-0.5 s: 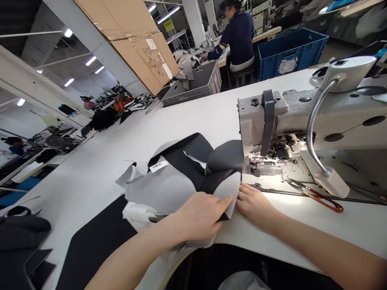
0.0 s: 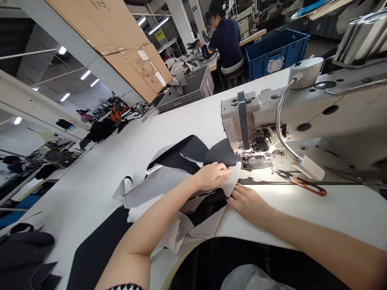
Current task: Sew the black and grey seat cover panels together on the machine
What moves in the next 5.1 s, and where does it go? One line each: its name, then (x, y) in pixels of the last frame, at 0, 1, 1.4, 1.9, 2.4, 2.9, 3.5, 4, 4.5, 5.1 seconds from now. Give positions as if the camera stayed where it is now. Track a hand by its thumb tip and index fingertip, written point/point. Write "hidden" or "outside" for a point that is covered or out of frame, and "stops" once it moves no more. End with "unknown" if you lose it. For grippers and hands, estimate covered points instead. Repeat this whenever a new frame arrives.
black and grey seat cover panels: (169, 197) (181, 194) (183, 191) (184, 191) (183, 192) (181, 195) (174, 202) (182, 198) (188, 203) (190, 193)
left hand: (230, 180)/(234, 172) (242, 172)/(244, 163) (242, 172)/(244, 163) (240, 175)/(245, 165) (242, 173)/(245, 163) (244, 171)/(248, 164) (244, 175)/(246, 170) (247, 188)/(243, 188) (244, 200)/(247, 186) (243, 178)/(247, 170)
right hand: (234, 198)/(231, 202) (248, 208)/(243, 207) (247, 213)/(242, 213) (250, 213)/(246, 217) (253, 207)/(249, 215) (251, 206)/(247, 212) (251, 207)/(247, 216) (248, 209)/(238, 211) (246, 234)/(234, 224) (247, 206)/(238, 196)

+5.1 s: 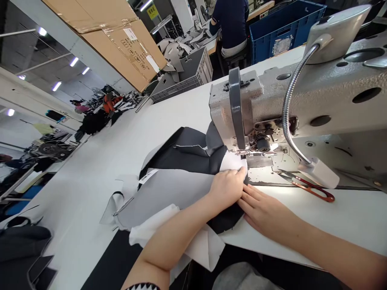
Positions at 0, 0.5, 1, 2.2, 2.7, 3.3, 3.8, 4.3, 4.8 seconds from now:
black and grey seat cover panels: (178, 196) (179, 199) (181, 229) (181, 207) (184, 211) (178, 202) (181, 202) (192, 200) (195, 198)
left hand: (239, 178)/(243, 169) (214, 158)/(202, 166) unknown
right hand: (242, 211)/(232, 199) (245, 200)/(234, 186) (245, 202)/(234, 185) (248, 223)/(220, 208) (246, 207)/(228, 202) (236, 222)/(226, 207) (240, 220)/(233, 211) (251, 198)/(240, 188) (252, 194)/(239, 183)

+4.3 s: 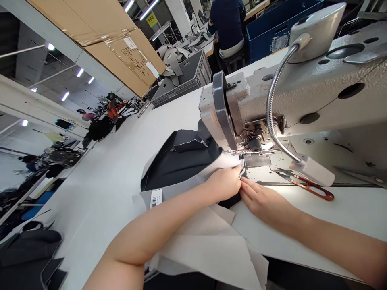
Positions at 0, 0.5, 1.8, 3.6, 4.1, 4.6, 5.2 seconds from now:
black and grey seat cover panels: (190, 201) (193, 200) (192, 201) (199, 208) (204, 210) (198, 212) (200, 213)
left hand: (236, 178)/(241, 167) (238, 172)/(244, 166) (237, 177)/(240, 162) (199, 156)/(199, 155) (211, 171)/(215, 169) (230, 184)/(234, 174) (232, 175)/(237, 171)

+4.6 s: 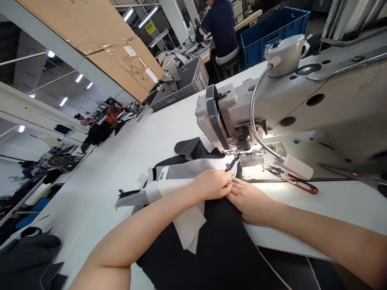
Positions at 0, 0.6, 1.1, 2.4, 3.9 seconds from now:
left hand: (226, 183)/(230, 173) (227, 174)/(232, 170) (230, 179)/(233, 172) (240, 172)/(244, 171) (205, 165)/(212, 165)
right hand: (238, 209)/(220, 193) (235, 194)/(226, 175) (230, 200)/(223, 190) (235, 201)/(223, 188) (215, 184)/(210, 184)

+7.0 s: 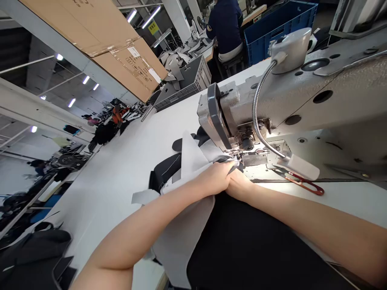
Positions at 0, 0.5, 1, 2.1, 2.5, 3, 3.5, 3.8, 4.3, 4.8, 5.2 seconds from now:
black and grey seat cover panels: (209, 209) (215, 212) (214, 208) (217, 209) (213, 206) (215, 208) (213, 207) (212, 207) (212, 201) (212, 199) (217, 198)
left hand: (225, 173)/(236, 165) (232, 180)/(237, 164) (234, 176)/(240, 165) (234, 180)/(241, 163) (231, 177)/(238, 163) (235, 173)/(238, 162) (239, 177)/(240, 161) (238, 178)/(239, 167) (234, 169)/(239, 163) (232, 172)/(240, 169) (235, 168)/(241, 170)

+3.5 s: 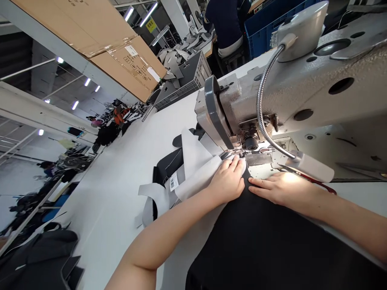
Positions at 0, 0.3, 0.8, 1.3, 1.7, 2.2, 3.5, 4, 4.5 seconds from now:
black and grey seat cover panels: (215, 209) (214, 210) (214, 203) (214, 202) (219, 200) (220, 203) hidden hidden hidden
left hand: (242, 178)/(242, 161) (241, 180)/(242, 168) (236, 170)/(241, 162) (234, 173)/(242, 169) (238, 168)/(244, 170) (238, 168)/(244, 165) unknown

